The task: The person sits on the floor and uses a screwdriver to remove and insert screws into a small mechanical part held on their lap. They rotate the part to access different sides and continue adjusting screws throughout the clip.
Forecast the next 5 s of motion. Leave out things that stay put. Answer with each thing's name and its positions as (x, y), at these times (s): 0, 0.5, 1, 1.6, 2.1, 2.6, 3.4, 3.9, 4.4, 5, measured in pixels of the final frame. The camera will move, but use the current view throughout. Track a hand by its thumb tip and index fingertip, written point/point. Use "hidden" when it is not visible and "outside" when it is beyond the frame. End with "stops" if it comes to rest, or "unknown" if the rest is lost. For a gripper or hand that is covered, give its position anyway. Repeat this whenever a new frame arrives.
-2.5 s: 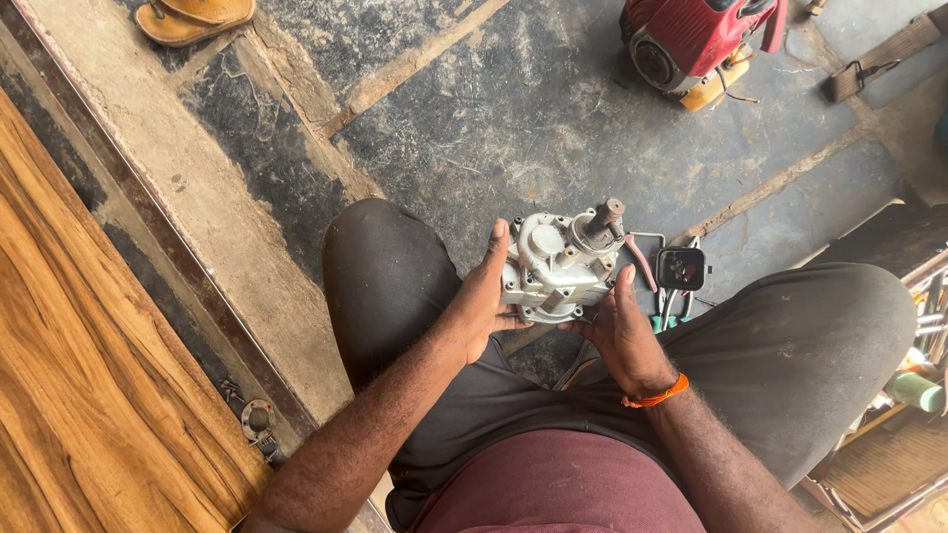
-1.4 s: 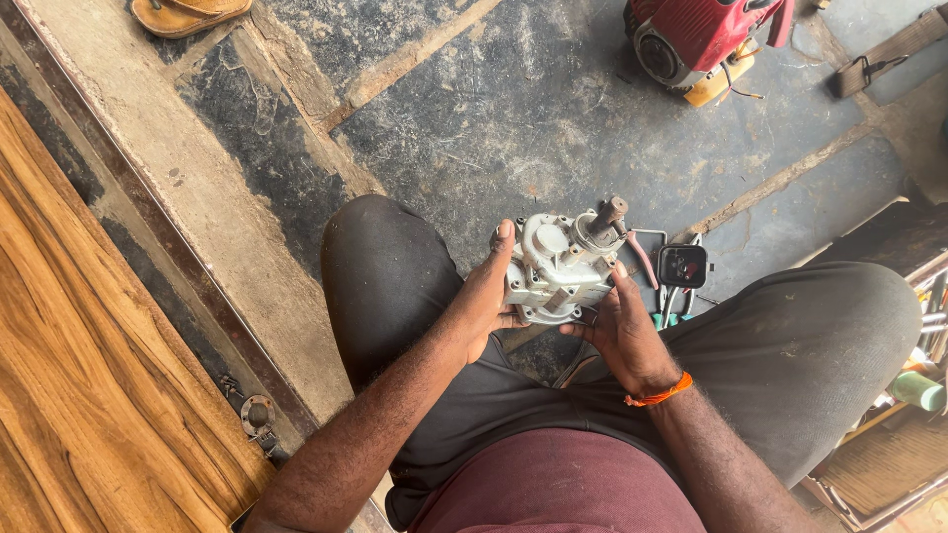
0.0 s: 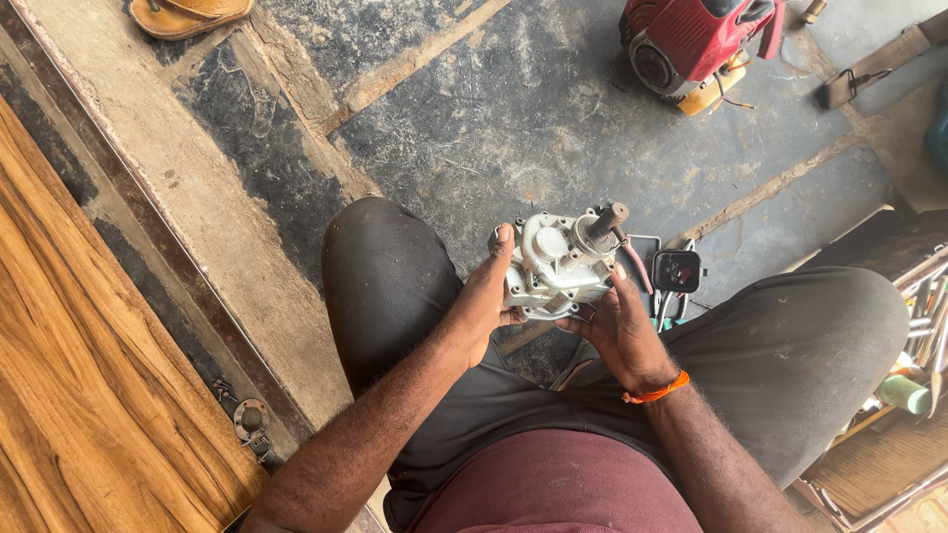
silver metal gearbox with shaft: (557, 264) (559, 263) (550, 258) (537, 235) (549, 244) (595, 274) (610, 277) (602, 268) (569, 275) (562, 274)
long brass-coloured bolt: hidden hidden hidden hidden hidden hidden outside (430, 34) (760, 170) (709, 211)
left hand: (503, 235)/(525, 255) (502, 235)/(525, 253) (485, 230)/(518, 255) (460, 217)/(531, 245) (478, 224)/(526, 249) (527, 249)/(569, 238) (555, 235)/(583, 226) (549, 234)/(570, 225) (508, 240)/(552, 240) (507, 243)/(539, 237)
right hand: (618, 271)/(576, 260) (617, 270)/(578, 258) (621, 268)/(577, 256) (537, 449)/(499, 432) outside (734, 348)/(788, 269) (458, 151)/(438, 70) (422, 84)/(431, 37) (773, 166)/(764, 160) (754, 265)/(760, 266)

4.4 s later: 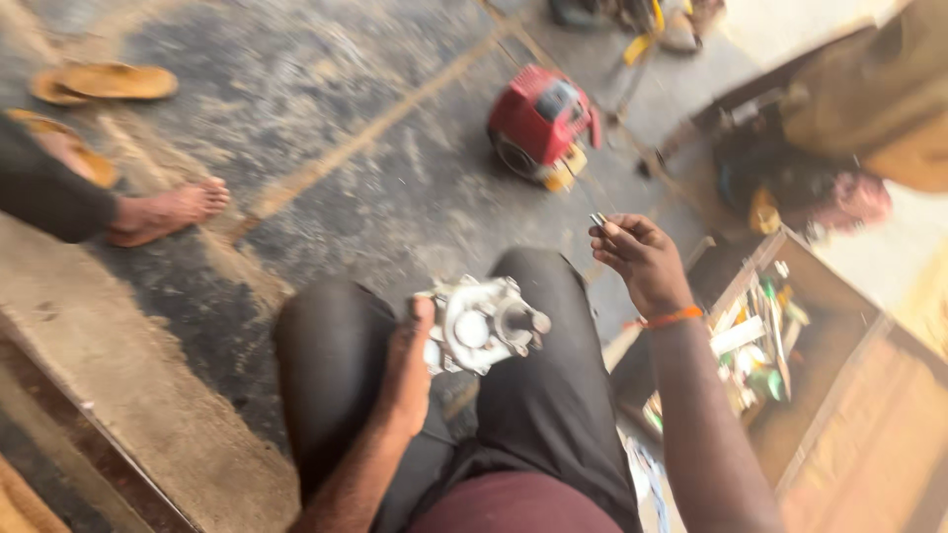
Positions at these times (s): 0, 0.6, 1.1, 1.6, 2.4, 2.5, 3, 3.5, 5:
silver metal gearbox with shaft: (477, 326) (472, 327) (508, 330) (508, 330) (509, 331) stops
long brass-coloured bolt: (598, 221) (569, 254) (539, 287) (519, 297) (523, 302) (524, 302) (530, 306) (531, 306) (539, 310)
left hand: (419, 303)/(458, 299) (419, 307)/(448, 300) (484, 333)/(478, 313) (493, 333)/(476, 309) (506, 347)/(483, 306) (507, 349)/(483, 306) (515, 351)/(482, 306) stops
right hand: (606, 217)/(601, 214) (626, 297)/(631, 298) (562, 307)/(563, 287) (542, 316)/(540, 292) (542, 314)/(544, 297) (539, 311)/(549, 300) (539, 313)/(555, 300) (541, 316)/(556, 304) (555, 334)/(563, 312)

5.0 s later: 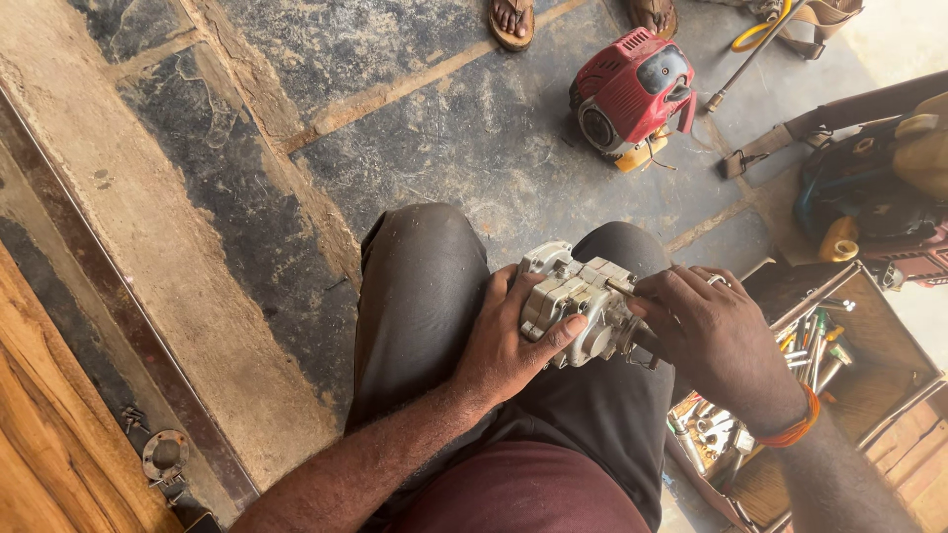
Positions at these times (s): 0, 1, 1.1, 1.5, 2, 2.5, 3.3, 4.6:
left hand: (579, 328)/(543, 271) (581, 331)/(549, 273) (579, 332)/(548, 275) (583, 338)/(554, 279) (586, 335)/(556, 278) (586, 340)/(553, 280) (588, 342)/(553, 282) (592, 342)/(560, 284)
right hand: (628, 317)/(642, 297) (623, 320)/(638, 287) (625, 319)/(639, 291) (619, 296)/(647, 309) (622, 318)/(637, 297) (623, 306)/(638, 308) stops

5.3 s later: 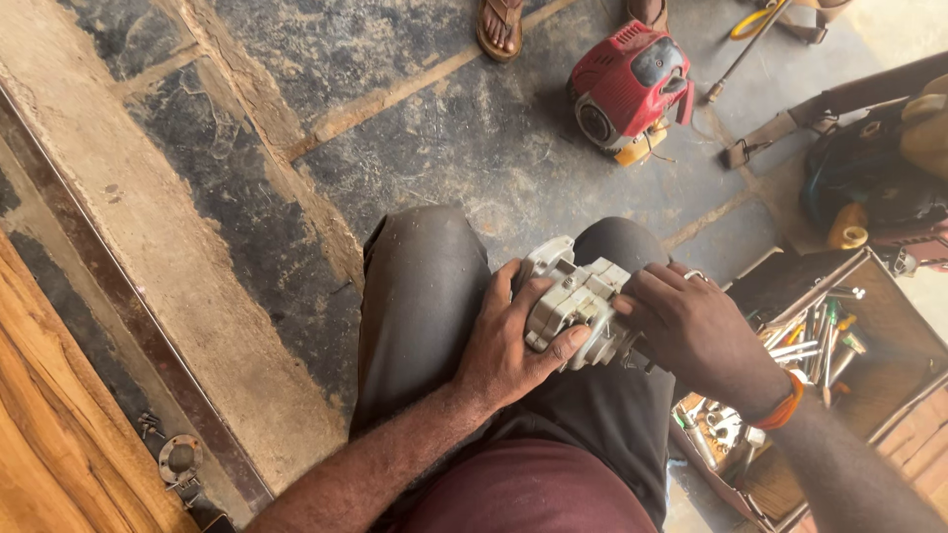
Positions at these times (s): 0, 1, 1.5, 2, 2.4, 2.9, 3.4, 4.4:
right hand: (617, 319)/(632, 305) (625, 303)/(626, 291) (621, 298)/(635, 293) (617, 296)/(634, 292) (617, 293)/(634, 289) (617, 299)/(634, 287) stops

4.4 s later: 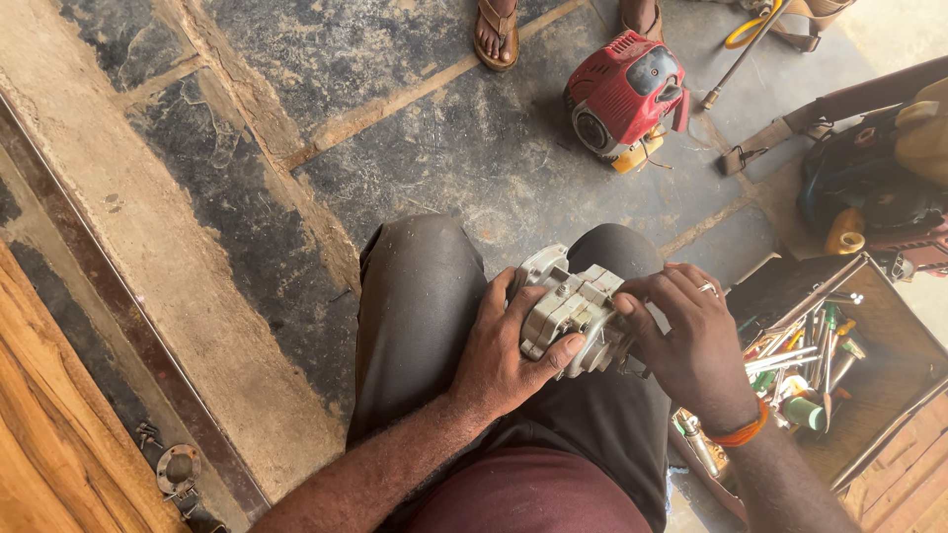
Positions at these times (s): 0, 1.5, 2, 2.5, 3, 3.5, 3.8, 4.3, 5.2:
silver metal gearbox with shaft: (572, 314) (557, 314) (563, 316) (568, 314) (566, 312) (568, 312) (566, 312) (568, 313) (597, 285)
left hand: (574, 345)/(543, 289) (566, 348)/(538, 292) (571, 347)/(539, 290) (575, 350)/(544, 288) (572, 347)/(541, 287) (572, 348)/(541, 287) (571, 345)/(539, 287) (571, 347)/(539, 286) (616, 265)/(557, 231)
right hand: (610, 310)/(627, 292) (602, 312)/(615, 310) (606, 325)/(615, 304) (612, 323)/(623, 306) (606, 311)/(621, 303) (608, 306)/(624, 302) (607, 309)/(624, 304) (609, 313)/(624, 294) (653, 271)/(648, 266)

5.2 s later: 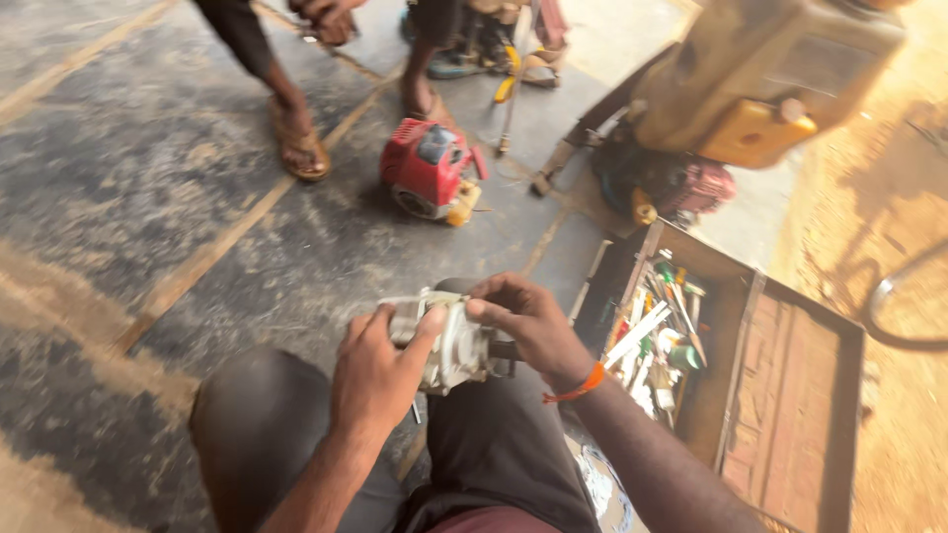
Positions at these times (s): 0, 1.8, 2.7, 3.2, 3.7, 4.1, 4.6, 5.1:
silver metal gearbox with shaft: (441, 341) (446, 347) (457, 366) stops
left hand: (442, 319)/(393, 307) (471, 325)/(410, 310) (484, 390)/(432, 361) (489, 394)/(436, 363) (491, 396)/(437, 364) (491, 396)/(437, 361) (484, 397)/(433, 362) (481, 397)/(429, 363)
right hand: (479, 309)/(477, 305) (495, 322)/(491, 308) (496, 346)/(498, 340) (498, 343)/(503, 340) (504, 346)/(502, 337) (503, 354)/(507, 339) (498, 348)/(508, 349) (499, 344)/(505, 356)

